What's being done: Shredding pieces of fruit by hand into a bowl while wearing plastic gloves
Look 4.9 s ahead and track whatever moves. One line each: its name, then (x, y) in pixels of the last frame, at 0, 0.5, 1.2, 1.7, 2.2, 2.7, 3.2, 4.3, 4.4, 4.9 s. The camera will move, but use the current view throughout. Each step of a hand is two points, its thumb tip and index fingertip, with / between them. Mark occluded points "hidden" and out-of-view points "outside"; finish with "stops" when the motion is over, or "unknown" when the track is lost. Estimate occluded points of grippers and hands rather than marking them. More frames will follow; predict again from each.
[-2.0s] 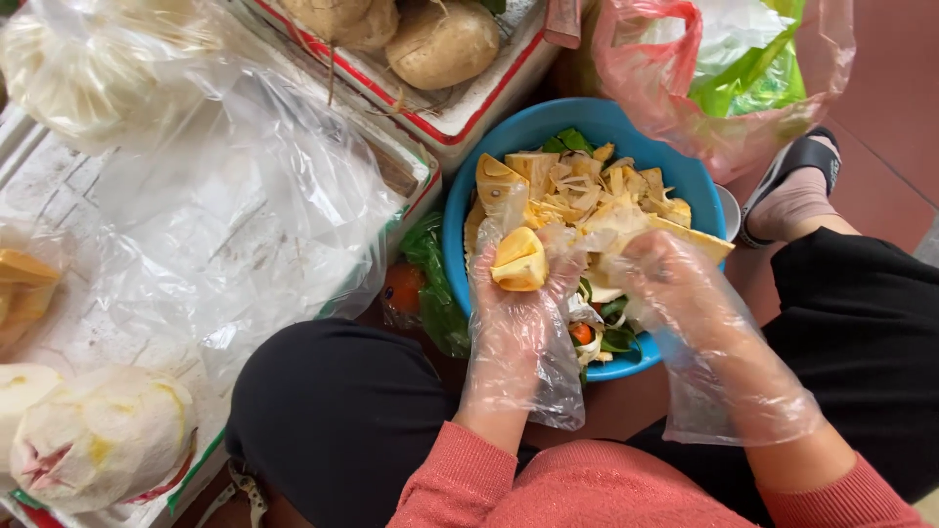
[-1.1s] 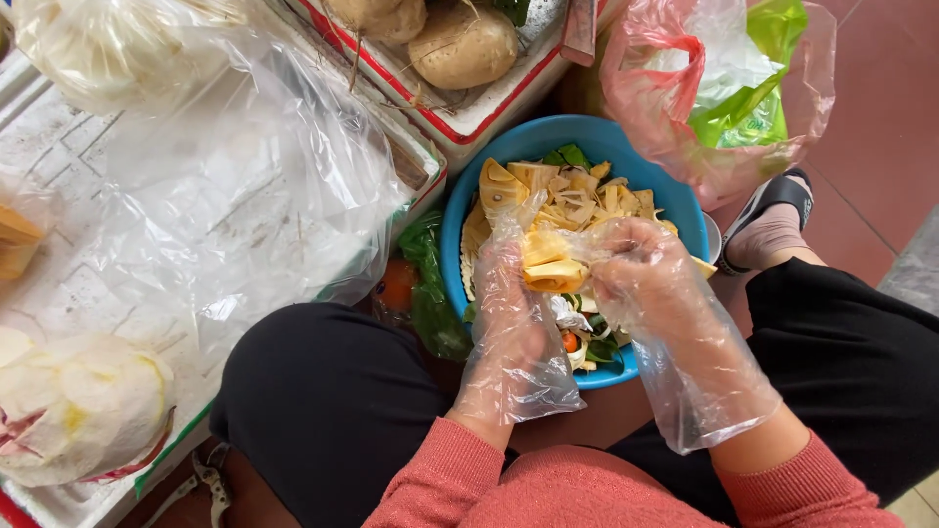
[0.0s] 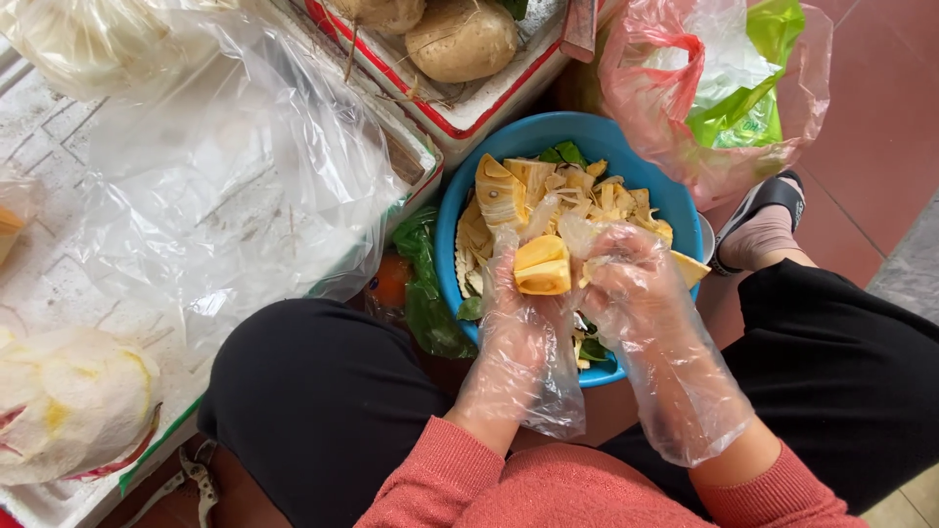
yellow jackfruit pod: (541, 265) (532, 252) (622, 203) (388, 169) (225, 203) (274, 185) stops
yellow jackfruit pod with pale fibres: (606, 267) (606, 267) (606, 267) (606, 267) (606, 267) (606, 267) (606, 267) (593, 280) (588, 275) (598, 280)
left hand: (505, 254)/(523, 246) (487, 252)/(519, 243) (507, 238)/(533, 238) (669, 354)/(667, 299) unknown
right hand: (597, 277)/(600, 253) (605, 307)/(615, 224) (645, 221)/(603, 206) (206, 274)/(208, 165) (200, 218)/(163, 134) (643, 297)/(679, 154) (562, 399)/(553, 291) (592, 290)/(612, 270) (589, 293)/(609, 267) (615, 283)/(617, 263)

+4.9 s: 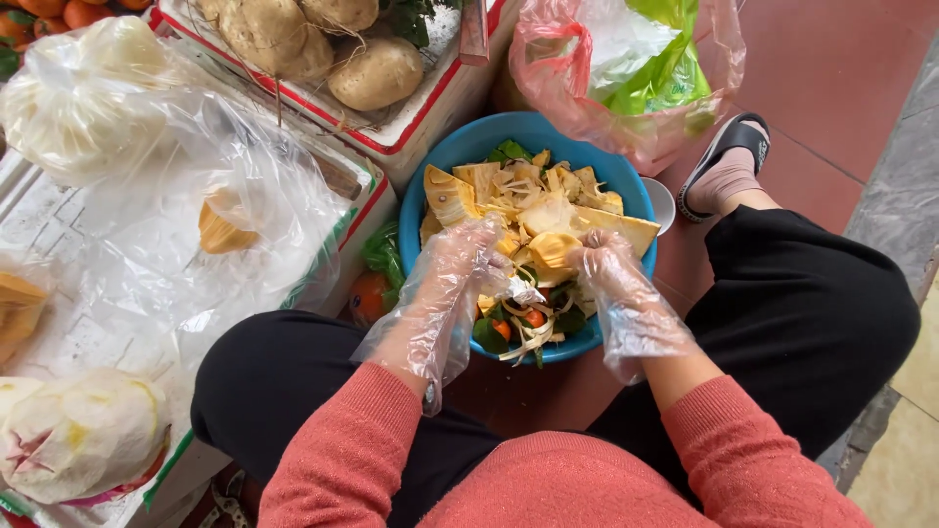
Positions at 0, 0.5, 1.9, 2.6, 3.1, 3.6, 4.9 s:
yellow jackfruit pod with pale fibres: (553, 252) (553, 230) (532, 229) (535, 235) (528, 234) (526, 244) (518, 254)
left hand: (496, 223)/(492, 226) (496, 228)/(497, 235) (539, 264)/(515, 214) (548, 270)/(531, 224) (534, 244)/(518, 212) (549, 278)/(523, 216) (507, 259)/(503, 219)
right hand: (567, 251)/(570, 233) (564, 241)/(576, 225) (561, 255)/(557, 229) (561, 272)/(554, 260) (546, 299)/(547, 282) (644, 251)/(630, 223) (545, 278)/(548, 281)

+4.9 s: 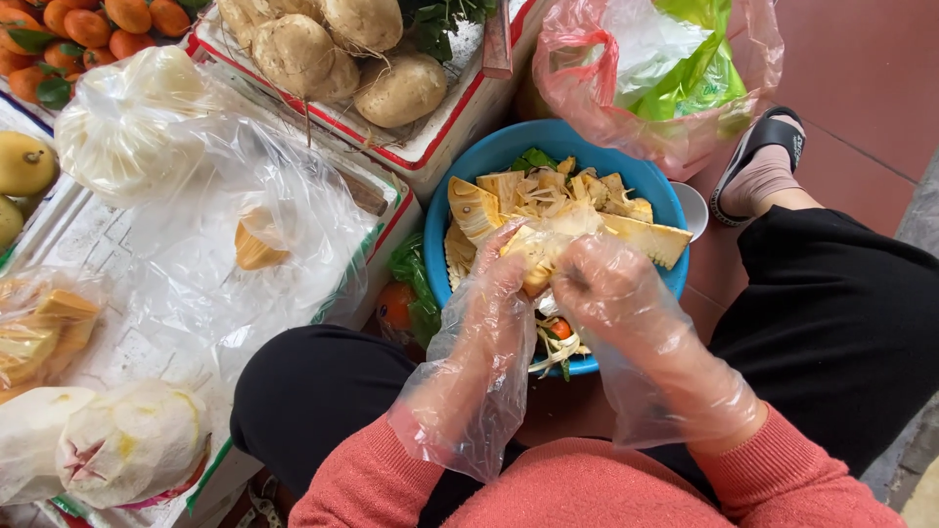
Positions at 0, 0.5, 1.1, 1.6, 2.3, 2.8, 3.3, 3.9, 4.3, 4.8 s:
yellow jackfruit pod with pale fibres: (534, 257) (531, 253) (527, 253) (542, 264) (544, 282) (545, 290) (514, 262) (524, 277) (539, 289) (544, 300)
left hand: (521, 261)/(518, 223) (531, 264)/(518, 229) (500, 251)/(507, 216) (551, 296)/(504, 189) (560, 319)/(536, 215) (568, 313)/(531, 216) (512, 292)/(473, 194) (540, 311)/(474, 198) (558, 312)/(518, 211) (557, 323)/(551, 227)
right hand: (560, 280)/(562, 283) (557, 284)/(562, 272) (572, 259)/(579, 251) (587, 269)/(590, 228) (578, 303)/(562, 270) (575, 300)/(571, 285) (596, 298)/(584, 277) (569, 292)/(579, 268) (562, 307)/(560, 292) (561, 305)/(562, 299)

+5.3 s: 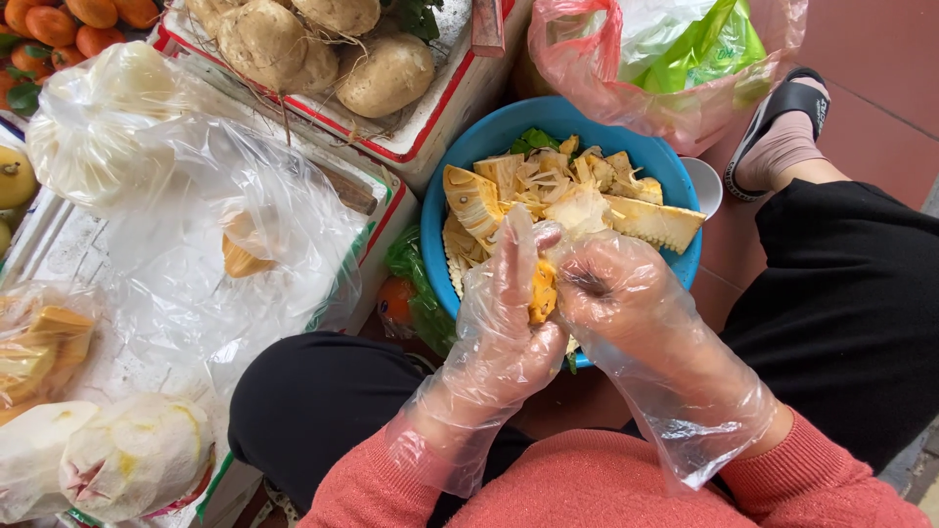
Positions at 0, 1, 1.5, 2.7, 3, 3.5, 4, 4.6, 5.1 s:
yellow jackfruit pod with pale fibres: (541, 289) (504, 264) (524, 279) (522, 279) (527, 281) (493, 256) (527, 276) (534, 266) (526, 267)
left hand: (548, 317)/(536, 215) (524, 286)/(514, 217) (529, 319)/(487, 208) (525, 318)/(480, 207) (532, 316)/(491, 207) (503, 291)/(430, 184) (528, 305)/(472, 192) (518, 253)/(517, 232) (496, 252)/(501, 238)
right hand: (565, 289)/(560, 289) (613, 251)/(602, 228) (562, 285)/(560, 273) (558, 287)/(561, 278) (564, 285)/(565, 276) (588, 256)/(588, 246) (553, 263)/(536, 254) (569, 292)/(592, 283) (611, 288)/(598, 252)

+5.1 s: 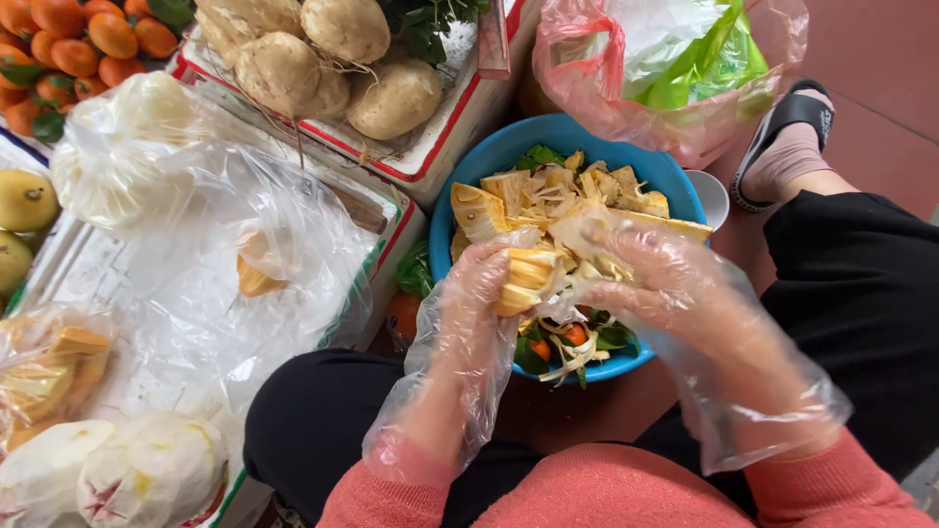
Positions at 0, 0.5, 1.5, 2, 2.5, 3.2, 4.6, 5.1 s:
yellow jackfruit pod with pale fibres: (527, 279) (549, 298) (540, 292) (543, 306) (493, 254) (521, 255) (474, 212) (293, 232)
left hand: (497, 264)/(502, 251) (533, 283)/(538, 269) (515, 286)/(528, 255) (534, 297)/(545, 271) (467, 237)/(480, 217) (487, 237)/(503, 226) (431, 217)/(449, 212) (225, 284)/(226, 261)
right hand: (610, 299)/(596, 264) (586, 307)/(582, 286) (600, 300)/(589, 274) (587, 320)/(591, 303) (590, 303)/(581, 290) (540, 286)/(538, 229) (535, 323)/(533, 216) (564, 277)/(562, 256)

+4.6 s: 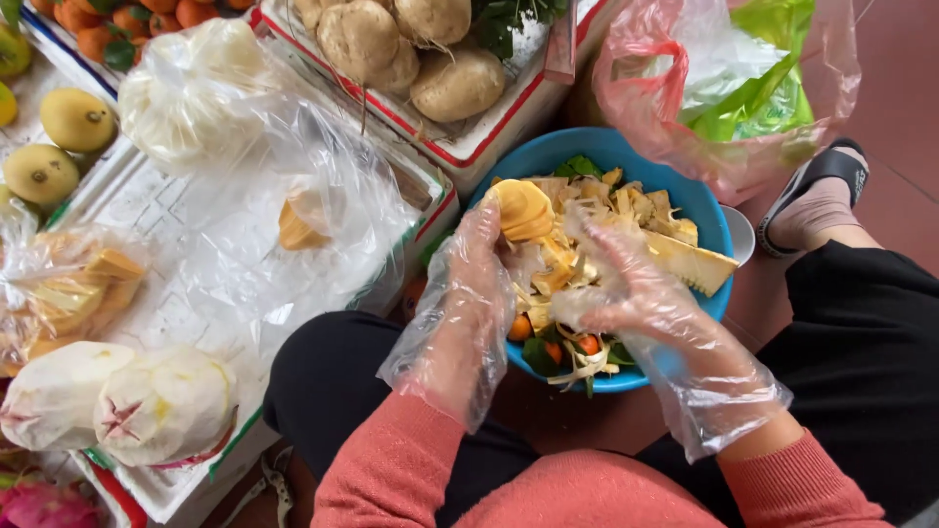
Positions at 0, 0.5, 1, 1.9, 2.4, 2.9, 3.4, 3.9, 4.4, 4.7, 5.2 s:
yellow jackfruit pod with pale fibres: (519, 210) (363, 192) (278, 297) (258, 277) stops
long jackfruit wedge: (525, 227) (525, 227) (525, 227) (525, 227) (525, 227) (525, 227) (524, 221) (542, 219) (556, 254) (560, 267) (556, 225)
yellow jackfruit chunk: hidden hidden hidden hidden hidden hidden hidden hidden (589, 188) (612, 204) (668, 194)
left hand: (484, 204)/(500, 204) (314, 221)/(311, 203) (237, 256)/(243, 285) (473, 217)/(320, 114) (444, 168)/(488, 172) (485, 182)/(470, 182) (550, 212)/(526, 221) (569, 217)/(543, 207) (588, 255)/(591, 232) (574, 275)/(584, 234) (586, 260)/(527, 172)
right hand: (569, 323)/(579, 222) (599, 285)/(598, 266) (598, 281)/(605, 253) (601, 240)/(648, 152) (633, 254)/(647, 190) (560, 233)/(567, 173) (585, 225)/(605, 177) (633, 201)/(666, 118) (587, 237)/(579, 148) (640, 174)/(607, 168) (709, 189)/(685, 169)

